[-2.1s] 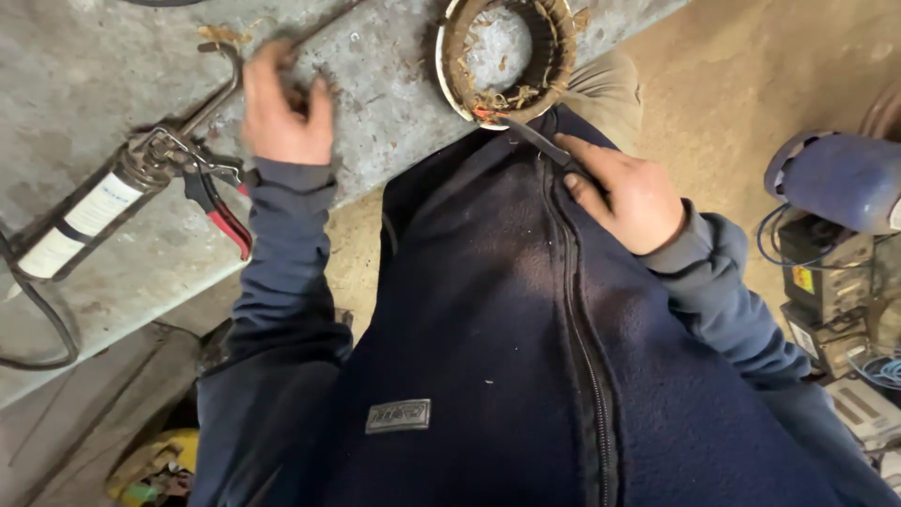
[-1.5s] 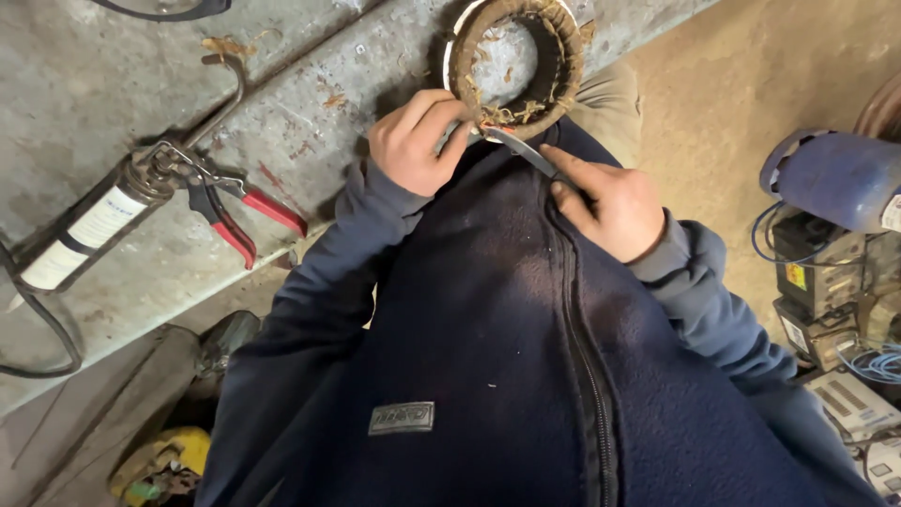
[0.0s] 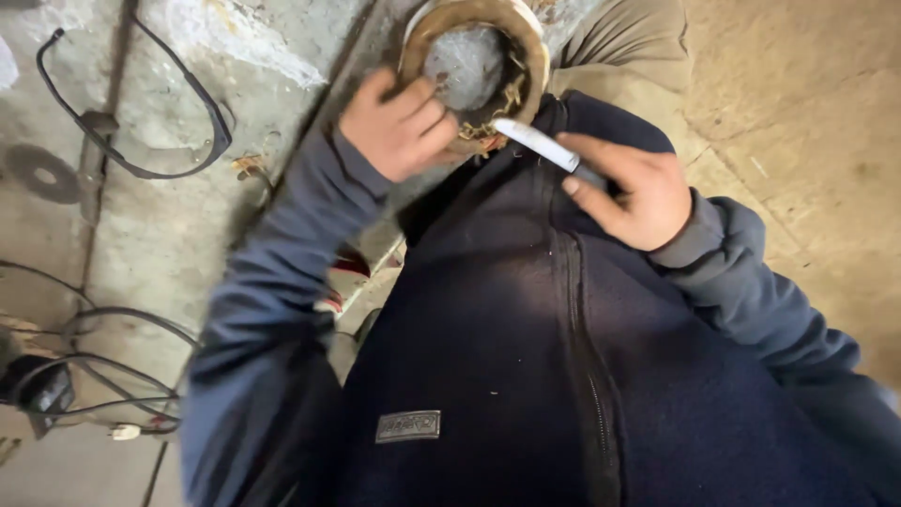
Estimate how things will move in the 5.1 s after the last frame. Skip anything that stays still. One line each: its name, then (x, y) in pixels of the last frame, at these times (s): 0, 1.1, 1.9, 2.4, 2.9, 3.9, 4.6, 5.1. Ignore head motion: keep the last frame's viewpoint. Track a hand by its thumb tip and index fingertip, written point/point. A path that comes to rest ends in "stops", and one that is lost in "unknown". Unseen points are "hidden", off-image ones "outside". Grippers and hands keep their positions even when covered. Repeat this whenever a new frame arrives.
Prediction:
round motor stator with copper windings: (473, 70) (512, 72) (531, 83) (523, 75) (500, 68) (511, 69) (541, 76) (545, 74)
knife with dark handle: (570, 163) (576, 95) (569, 110) (544, 123) (592, 110) (540, 98) (558, 85) (548, 115)
left hand: (450, 149)/(441, 121) (537, 140)/(509, 129) (517, 61)/(537, 39) (508, 32)/(517, 16) (532, 96)/(555, 72) (530, 87)/(533, 75) (526, 77)/(530, 68) (518, 59)/(520, 47)
right hand: (570, 185)/(564, 141) (581, 107)/(590, 98) (559, 118)/(573, 91) (542, 135)/(566, 103) (587, 127)/(601, 122) (545, 108)/(564, 105) (563, 92)/(584, 99) (547, 134)/(575, 133)

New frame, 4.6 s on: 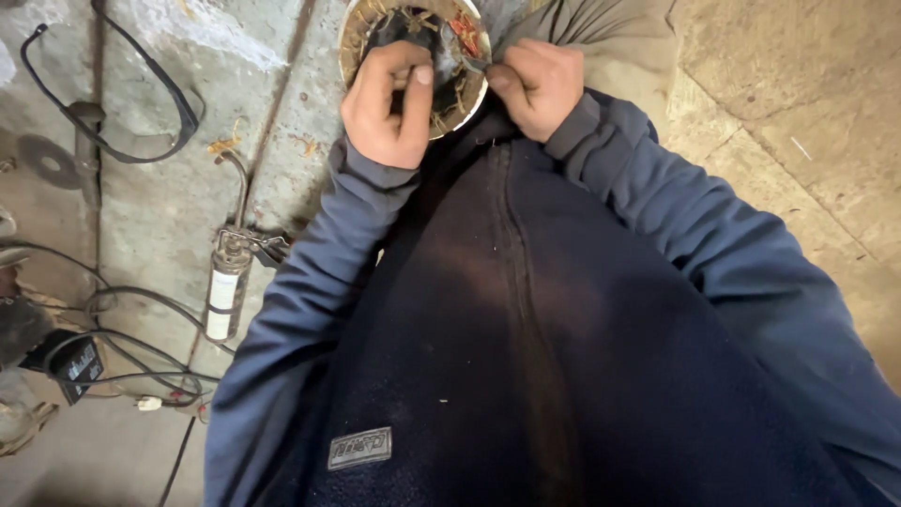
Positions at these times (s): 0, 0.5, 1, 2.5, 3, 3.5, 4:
round motor stator with copper windings: (415, 66) (420, 64) (425, 66) (425, 65) (400, 73) (391, 75) (384, 72)
knife with dark handle: (486, 66) (483, 100) (483, 68) (479, 69) (475, 68) (462, 55) (439, 49)
left hand: (420, 67)/(420, 57) (405, 48)/(405, 37) (464, 52)/outside (453, 26)/outside (387, 25)/outside (370, 29)/(347, 1) (365, 27)/outside
right hand: (492, 74)/(517, 78) (485, 120)/(515, 116) (493, 72)/(507, 77) (492, 79)/(523, 85) (485, 75)/(512, 78) (470, 64)/(515, 68) (441, 57)/(494, 57)

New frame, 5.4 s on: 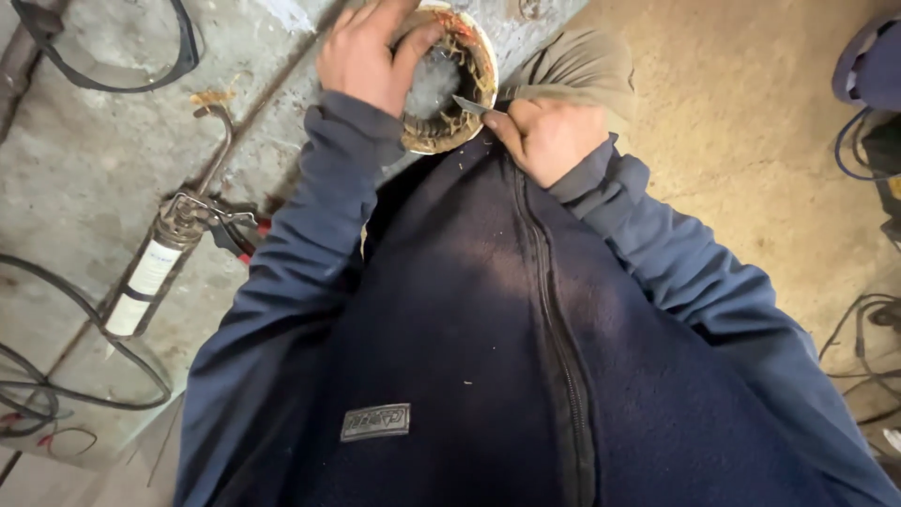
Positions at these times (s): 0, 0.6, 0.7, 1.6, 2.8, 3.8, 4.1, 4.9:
round motor stator with copper windings: (432, 79) (430, 79) (429, 81) (423, 78) (427, 80) (448, 71) (447, 79) (450, 84)
knife with dark handle: (484, 113) (485, 84) (484, 89) (493, 87) (497, 94) (527, 107) (517, 112) (503, 101)
left hand: (432, 25)/(415, 1) (435, 28)/(416, 0) (437, 29)/outside (431, 29)/outside (434, 31)/outside (497, 122)/(487, 113) (478, 111)/(472, 96) (458, 164)/(455, 124)
right hand: (487, 117)/(526, 129) (489, 87)/(530, 103) (488, 96)/(526, 112) (495, 104)/(522, 114) (496, 100)/(529, 107) (531, 118)/(546, 133) (526, 120)/(534, 117) (505, 112)/(529, 119)

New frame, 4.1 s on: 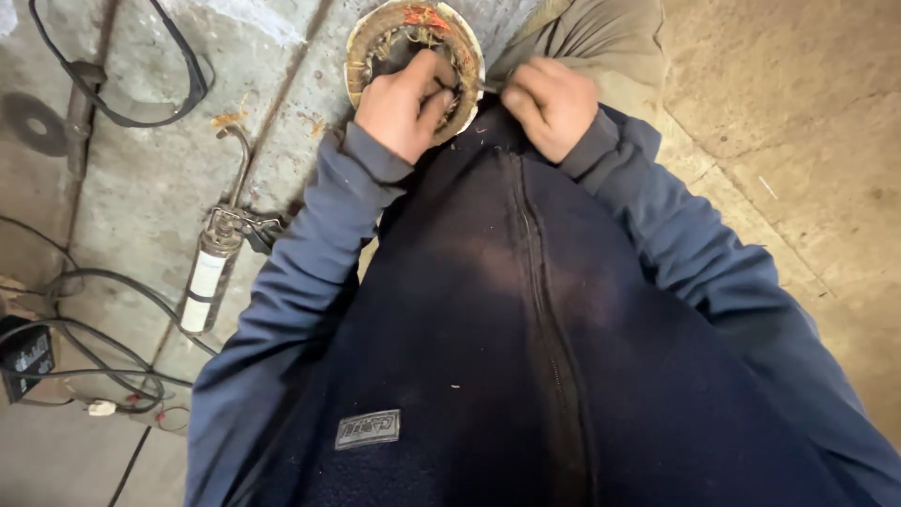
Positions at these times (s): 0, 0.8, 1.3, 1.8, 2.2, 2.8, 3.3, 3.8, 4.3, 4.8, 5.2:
round motor stator with copper windings: (415, 70) (423, 74) (411, 80) (400, 59) (390, 57) (390, 54) (379, 56) (378, 50) (387, 49) (379, 49) (389, 54)
knife with dark handle: (497, 90) (483, 81) (472, 78) (466, 40) (453, 45) (464, 67) (454, 63) (442, 38) (441, 20) (449, 58) (455, 66)
left hand: (451, 96)/(443, 83) (445, 152)/(435, 113) (441, 149)/(424, 103) (432, 139)/(393, 126) (437, 126)/(398, 111) (437, 119)/(395, 115) (429, 116)/(392, 112) (433, 120)/(399, 104) (419, 137)/(391, 113) (431, 116)/(397, 101) (423, 133)/(388, 107)
right hand: (506, 96)/(516, 91) (486, 92)/(512, 95) (474, 79)/(507, 80) (472, 50)/(502, 53) (450, 56)/(493, 47) (468, 72)/(512, 52) (460, 67)/(505, 49) (452, 51)/(492, 34) (455, 44)/(497, 29) (450, 61)/(486, 47) (457, 65)/(499, 51)

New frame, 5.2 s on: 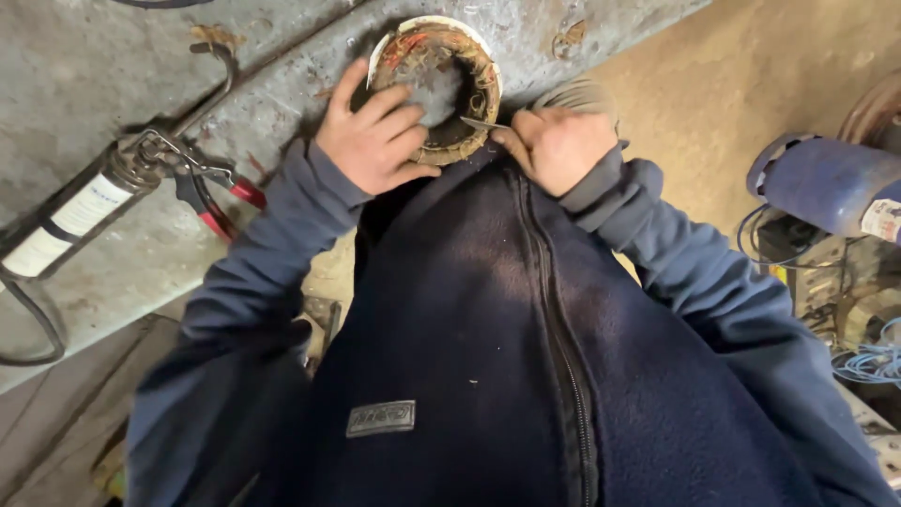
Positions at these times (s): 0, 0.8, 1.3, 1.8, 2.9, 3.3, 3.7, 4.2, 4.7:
round motor stator with copper windings: (434, 89) (432, 91) (428, 94) (417, 89) (407, 102) (411, 108) stops
knife with dark handle: (493, 127) (502, 128) (489, 131) (484, 117) (463, 173) (477, 115) (466, 174) (454, 174) (476, 161)
left hand: (434, 169)/(413, 133) (433, 175)/(411, 141) (432, 177)/(409, 142) (448, 164)/(420, 138) (429, 183)/(399, 154) (406, 181)/(392, 140) (416, 193)/(399, 159) stops
right hand: (497, 128)/(532, 132) (499, 139)/(536, 146) (489, 142)/(526, 150) (485, 128)/(518, 143) (468, 181)/(488, 191) (478, 130)/(505, 144) (466, 185)/(494, 197) (462, 179)/(491, 188) (478, 166)/(500, 184)

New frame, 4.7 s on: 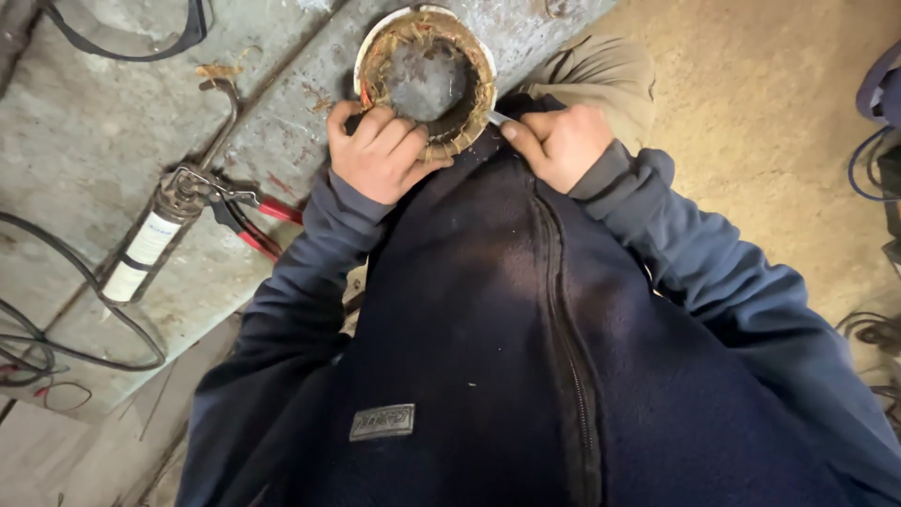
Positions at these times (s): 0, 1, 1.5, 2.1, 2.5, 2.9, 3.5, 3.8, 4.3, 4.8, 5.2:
knife with dark handle: (504, 123) (472, 110) (487, 114) (498, 128) (507, 134) (476, 84) (493, 78) (489, 151) (475, 62) (509, 137) (480, 137)
left hand: (445, 160)/(422, 127) (448, 159)/(421, 129) (429, 167)/(419, 132) (418, 168)/(388, 127) (413, 165)/(391, 131) (426, 163)/(409, 129) (428, 162)/(406, 137) (433, 154)/(402, 131) (440, 156)/(405, 126) (437, 153)/(401, 131) (454, 146)/(428, 117)
right hand: (507, 128)/(533, 143) (477, 115)/(513, 124) (489, 118)/(523, 127) (500, 132)/(535, 141) (510, 143)/(539, 150) (486, 88)/(513, 89) (500, 77)/(527, 85) (496, 144)/(529, 152) (487, 62)/(516, 72) (519, 131)/(537, 147) (487, 129)/(513, 135)

